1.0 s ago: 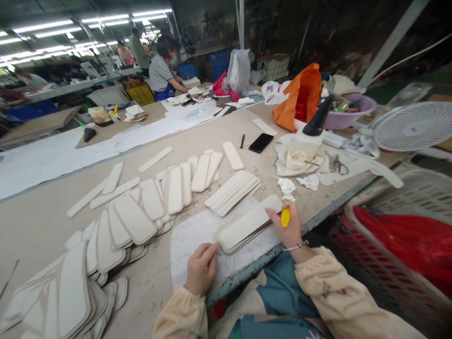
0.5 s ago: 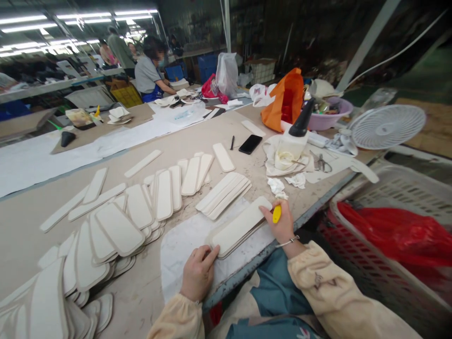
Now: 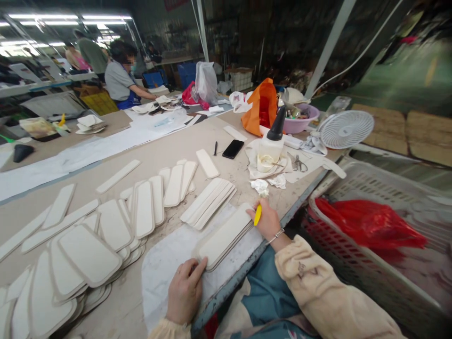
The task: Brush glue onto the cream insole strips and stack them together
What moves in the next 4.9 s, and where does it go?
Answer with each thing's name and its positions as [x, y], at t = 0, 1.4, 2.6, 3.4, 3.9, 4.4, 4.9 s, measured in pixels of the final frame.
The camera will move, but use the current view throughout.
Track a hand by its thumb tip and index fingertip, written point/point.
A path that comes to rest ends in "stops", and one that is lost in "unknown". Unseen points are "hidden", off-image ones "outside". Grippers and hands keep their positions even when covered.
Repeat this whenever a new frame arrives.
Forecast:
yellow-handled glue brush: [258, 211] [252, 213] [258, 213] [267, 213] stops
cream insole strip with beige backing: [226, 235] [221, 239] [218, 234] [208, 216] [213, 217] [215, 219] [171, 196]
left hand: [197, 272]/[207, 259] [198, 269]/[207, 259] [195, 246]/[190, 244] [180, 207]/[178, 204] [178, 207]/[178, 206] [217, 221]/[211, 216] [168, 183]/[168, 183]
right hand: [249, 210]/[255, 208] [244, 217]/[245, 209] [247, 217]/[253, 209] [253, 219]/[262, 213] [252, 218]/[260, 215] [250, 219]/[258, 215] [255, 212]/[258, 213]

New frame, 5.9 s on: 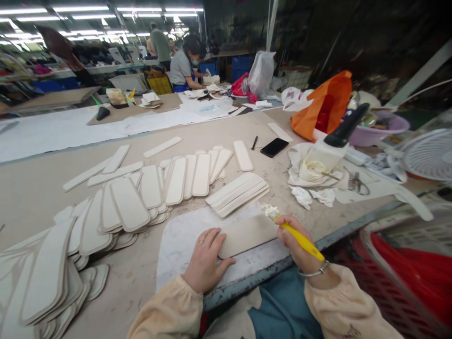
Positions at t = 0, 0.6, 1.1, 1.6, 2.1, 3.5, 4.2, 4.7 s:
yellow-handled glue brush: [295, 235] [262, 242] [277, 225] [302, 230] [263, 243] [301, 242] [315, 228] [313, 240]
left hand: [233, 262]/[228, 236] [219, 256]/[224, 254] [220, 257]/[224, 255] [220, 255]/[224, 252] [220, 255]/[223, 259] [221, 255]/[223, 256] [222, 255]/[224, 257] [203, 209]/[208, 203]
right hand: [282, 230]/[277, 225] [254, 236]/[246, 242] [266, 220]/[263, 226] [286, 224]/[282, 226] [253, 238]/[250, 245] [287, 237]/[282, 232] [299, 221]/[295, 224] [303, 229]/[293, 226]

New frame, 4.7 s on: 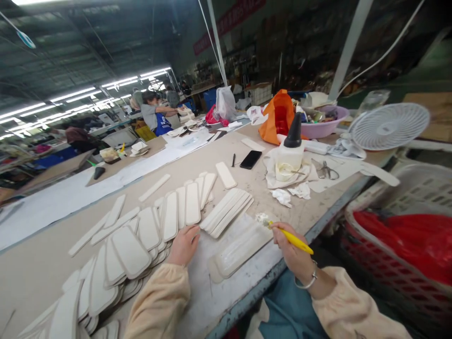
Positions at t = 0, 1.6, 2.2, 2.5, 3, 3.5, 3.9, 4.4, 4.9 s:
yellow-handled glue brush: [288, 236] [293, 231] [279, 231] [275, 232] [274, 232] [281, 220] [279, 221] [250, 249] [278, 227]
cream insole strip: [220, 209] [261, 243] [250, 238] [247, 240] [244, 241] [244, 244] stops
left hand: [197, 236]/[201, 229] [235, 270]/[233, 278] [206, 263]/[209, 262] [212, 273]/[218, 267] [216, 276]/[224, 266] [218, 274]/[224, 267] stops
right hand: [277, 229]/[271, 229] [275, 227]/[282, 218] [261, 227]/[272, 224] [258, 228]/[269, 224] [256, 229]/[268, 225] [267, 219]/[278, 216] [272, 220]/[275, 218] [241, 260]/[243, 250] [271, 229]/[273, 222]

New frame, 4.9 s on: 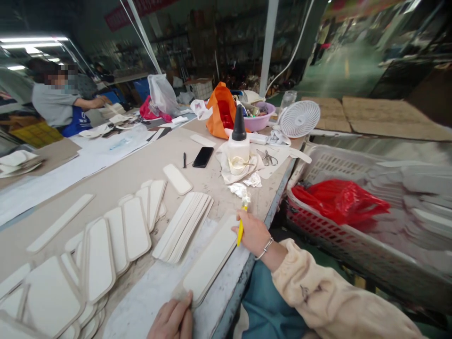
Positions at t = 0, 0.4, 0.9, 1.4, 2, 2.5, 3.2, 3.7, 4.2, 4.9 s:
yellow-handled glue brush: [242, 223] [246, 222] [252, 224] [247, 218] [248, 219] [249, 216] [251, 218] [251, 217] [257, 221] [247, 225]
cream insole strip: [212, 258] [211, 257] [211, 262] [219, 271] [224, 270] [230, 264] [229, 273] [232, 275] [184, 248] [136, 220]
beige insole backing strip: [210, 260] [211, 260] [215, 267] [225, 274] [230, 273] [234, 267] [232, 275] [234, 278] [184, 249] [136, 221]
left hand: [186, 308]/[191, 294] [186, 309]/[191, 297] [208, 263]/[207, 262] [222, 265]/[218, 270] [226, 264]/[224, 266] [239, 312]/[237, 292] [234, 316]/[235, 297] [234, 311]/[236, 297] unknown
right hand: [235, 228]/[236, 220] [235, 222]/[241, 215] [232, 228]/[245, 219] [233, 222]/[244, 218] [235, 221]/[245, 218] [235, 219]/[245, 215] [236, 220]/[247, 216] [234, 222]/[247, 217] [242, 217]/[249, 218] [234, 222]/[236, 223]

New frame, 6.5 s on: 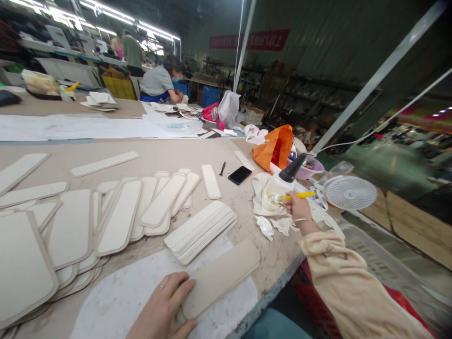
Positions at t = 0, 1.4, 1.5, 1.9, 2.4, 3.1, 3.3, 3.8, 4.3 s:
yellow-handled glue brush: hidden [224, 288] [233, 282] [267, 254] [245, 296] [268, 260] [275, 255] [229, 335] [268, 260]
left hand: [188, 311]/[197, 283] [184, 312]/[181, 316] [184, 311]/[181, 316] [183, 308]/[181, 317] [185, 310]/[180, 317] [185, 307]/[179, 319] stops

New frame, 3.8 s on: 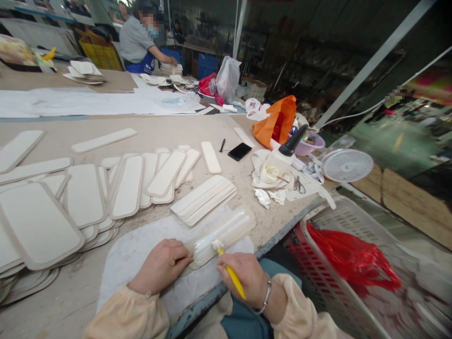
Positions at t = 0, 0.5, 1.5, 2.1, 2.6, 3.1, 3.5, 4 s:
yellow-handled glue brush: [230, 271] [264, 220] [253, 226] [243, 250] [250, 232] [250, 226] [246, 227] [267, 231]
left hand: [193, 256]/[186, 265] [192, 256]/[187, 265] [193, 255]/[187, 264] [194, 257]/[192, 262] [192, 260]/[194, 259] [192, 260]/[193, 259] [192, 260]/[193, 259] [191, 261]/[189, 263]
right hand: [223, 266]/[219, 265] [255, 217]/[252, 222] [247, 226]/[245, 224] [238, 245]/[233, 246] [238, 230]/[241, 251] [240, 226]/[240, 245] [240, 228]/[243, 249] [261, 225]/[256, 218]

